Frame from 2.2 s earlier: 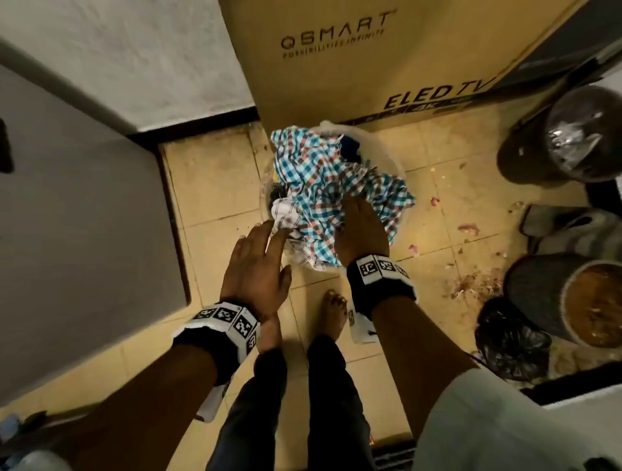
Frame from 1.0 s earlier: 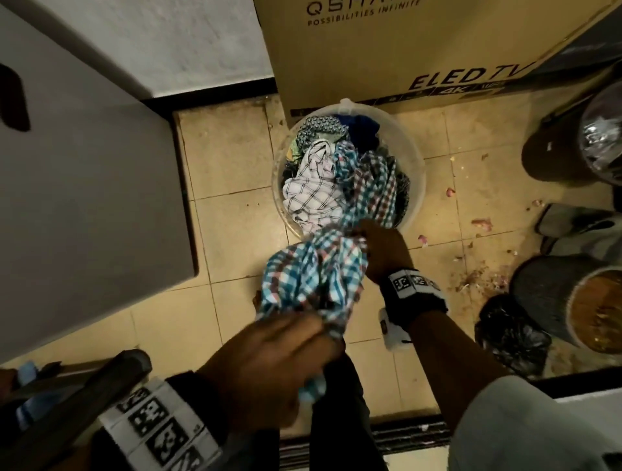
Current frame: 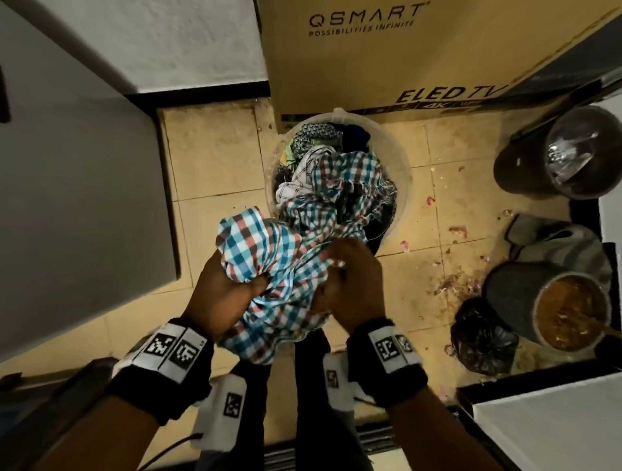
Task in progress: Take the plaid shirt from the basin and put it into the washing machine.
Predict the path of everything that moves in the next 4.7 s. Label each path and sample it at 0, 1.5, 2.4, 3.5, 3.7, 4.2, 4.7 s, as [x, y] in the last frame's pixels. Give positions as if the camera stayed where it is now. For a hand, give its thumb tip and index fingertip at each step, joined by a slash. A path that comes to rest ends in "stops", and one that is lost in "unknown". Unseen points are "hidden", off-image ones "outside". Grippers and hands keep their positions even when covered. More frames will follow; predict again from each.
blue and orange plaid shirt: [292, 257] [282, 268] [262, 245] [243, 260] [254, 261] [271, 260] [235, 271]
white checked shirt: [301, 177] [301, 177] [301, 177] [304, 191] [316, 192] [345, 219] [280, 249]
left hand: [270, 275]/[265, 240] [267, 324]/[261, 292] [267, 277]/[243, 234] [231, 251]/[198, 224] [240, 254]/[207, 229] [285, 259]/[243, 230] [256, 279]/[270, 278]
right hand: [330, 271]/[318, 249] [282, 292]/[290, 271] [262, 249]/[265, 226] [310, 213]/[334, 195] [339, 199]/[344, 206] [352, 244]/[348, 230] [239, 343]/[234, 335]

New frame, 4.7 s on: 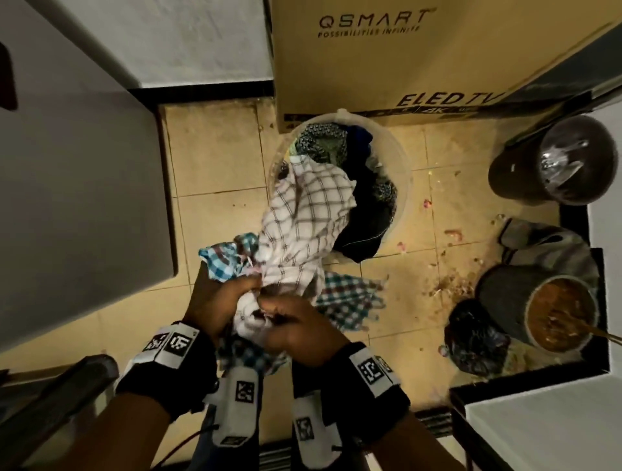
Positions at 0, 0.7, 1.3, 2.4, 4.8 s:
blue and orange plaid shirt: [243, 264] [259, 273] [258, 226] [202, 249] hidden
white checked shirt: [296, 238] [309, 244] [322, 212] [265, 290] hidden
left hand: [263, 272]/[277, 271] [260, 297]/[257, 260] [289, 255]/[274, 212] [223, 303]/[215, 254] unknown
right hand: [247, 334]/[240, 327] [325, 266]/[305, 236] [305, 243]/[329, 215] [318, 261]/[299, 224] unknown

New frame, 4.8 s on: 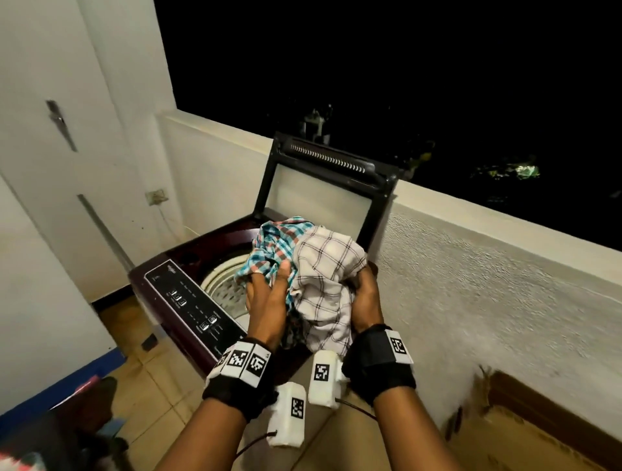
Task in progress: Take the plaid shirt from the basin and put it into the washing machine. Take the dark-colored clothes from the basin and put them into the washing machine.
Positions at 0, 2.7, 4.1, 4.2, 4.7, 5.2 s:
blue and orange plaid shirt: [274, 248] [248, 318] [259, 321] [259, 321] hidden hidden
white checked shirt: [326, 282] [289, 321] [280, 335] [280, 335] hidden hidden
left hand: [284, 260]/[263, 252] [259, 308]/[253, 307] [374, 388]/[372, 384] [395, 439]/[394, 434] outside outside
right hand: [350, 253]/[340, 252] [267, 312]/[274, 317] [383, 379]/[384, 387] [402, 429]/[404, 437] outside outside

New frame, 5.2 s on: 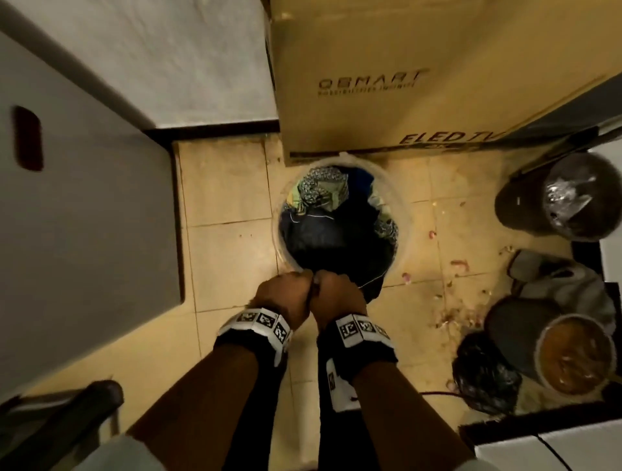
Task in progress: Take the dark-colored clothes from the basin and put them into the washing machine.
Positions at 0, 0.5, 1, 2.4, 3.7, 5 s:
dark grey garment: [335, 243] [335, 243] [339, 232] [294, 263] [292, 267] [260, 289]
green and yellow patterned cloth: [319, 189] [319, 189] [319, 189] [319, 189] [309, 193] [315, 271]
left hand: [310, 293]/[310, 277] [332, 275]/[327, 261] [343, 278]/[331, 232] [286, 293]/[263, 244] [289, 266]/[278, 255] [295, 298]/[280, 288]
right hand: [312, 282]/[312, 286] [358, 250]/[375, 232] [354, 252]/[350, 245] [308, 253]/[318, 240] [283, 200]/[311, 171] [258, 347]/[243, 340]

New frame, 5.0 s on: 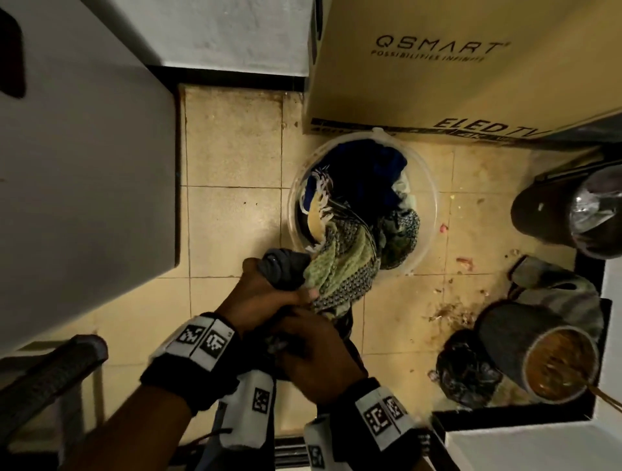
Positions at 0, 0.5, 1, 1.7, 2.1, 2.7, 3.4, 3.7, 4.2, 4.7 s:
dark grey garment: [282, 277] [265, 324] [228, 250] [272, 339] [275, 335] [237, 333] [237, 347] [211, 405] hidden hidden
green and yellow patterned cloth: [340, 262] [319, 318] [309, 260] [296, 257] [285, 259] [257, 252] [242, 213] [212, 185] hidden hidden
left hand: [320, 292]/[299, 276] [254, 361]/[256, 297] [246, 280]/[230, 272] [284, 273]/[277, 269] [262, 260]/[245, 242] [201, 266]/[241, 276] [201, 231]/[178, 207] [160, 210]/[96, 176] unknown
right hand: [276, 343]/[259, 331] [350, 283]/[355, 227] [376, 240]/[395, 226] [297, 320]/[276, 295] [364, 270]/[361, 245] [383, 245]/[391, 239] [302, 237]/[284, 214] [289, 156]/[301, 84] unknown

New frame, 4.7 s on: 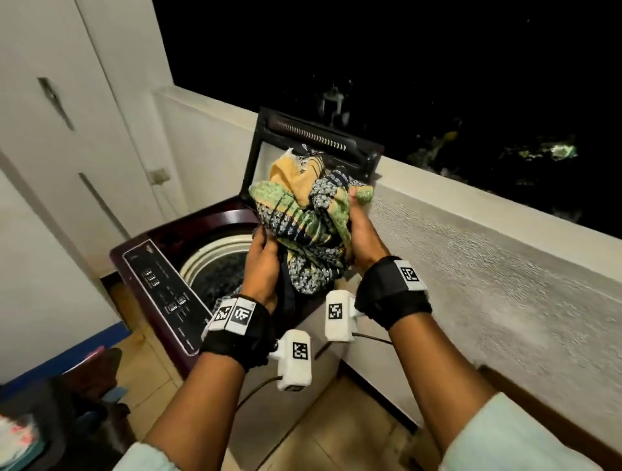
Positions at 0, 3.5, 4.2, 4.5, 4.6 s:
green and yellow patterned cloth: [309, 218] hidden [246, 282] hidden hidden
left hand: [281, 231]/[282, 220] [232, 313]/[226, 313] [253, 250]/[252, 254] [268, 266]/[264, 269] [278, 272]/[276, 272]
right hand: [350, 182]/[329, 195] [249, 313]/[257, 318] [252, 248]/[256, 255] [269, 261]/[275, 265] [280, 269]/[286, 272]

